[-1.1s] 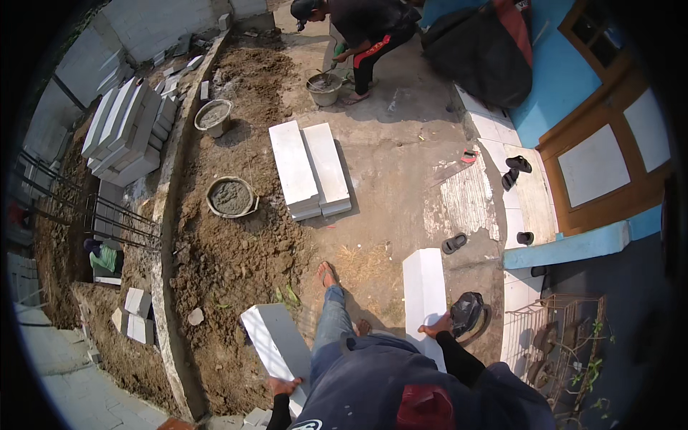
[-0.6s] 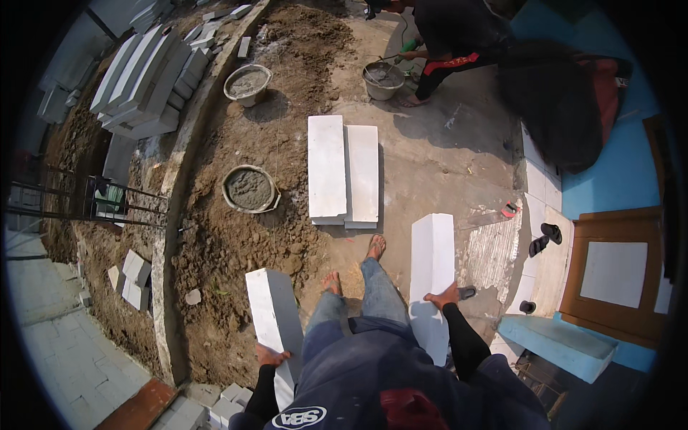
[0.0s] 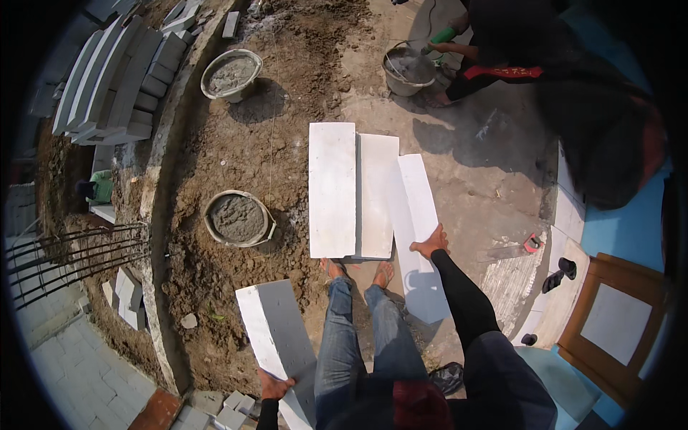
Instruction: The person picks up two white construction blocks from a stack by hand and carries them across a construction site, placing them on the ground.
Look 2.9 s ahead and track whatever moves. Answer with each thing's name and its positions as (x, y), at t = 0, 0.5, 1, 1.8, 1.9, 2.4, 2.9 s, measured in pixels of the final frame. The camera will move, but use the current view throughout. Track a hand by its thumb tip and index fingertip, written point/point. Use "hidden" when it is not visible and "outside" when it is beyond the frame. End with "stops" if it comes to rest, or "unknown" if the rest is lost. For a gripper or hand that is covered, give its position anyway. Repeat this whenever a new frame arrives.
white construction block: (279, 349) (273, 321) (292, 293) (308, 271) (316, 262) (333, 204) (329, 187)
white construction block: (418, 234) (384, 200) (398, 201) (379, 182) stops
left hand: (294, 380)/(269, 360) (281, 351)/(262, 337) (305, 321)/(284, 317) (293, 284)/(299, 289) (296, 266)/(309, 272) (321, 212)/(310, 212) (310, 186)/(304, 196)
right hand: (416, 250)/(444, 226) (388, 213)/(407, 201) (415, 205)/(420, 213) (386, 218)/(392, 218) (367, 248)/(365, 254) (358, 214)/(353, 227) (350, 198)/(361, 207)

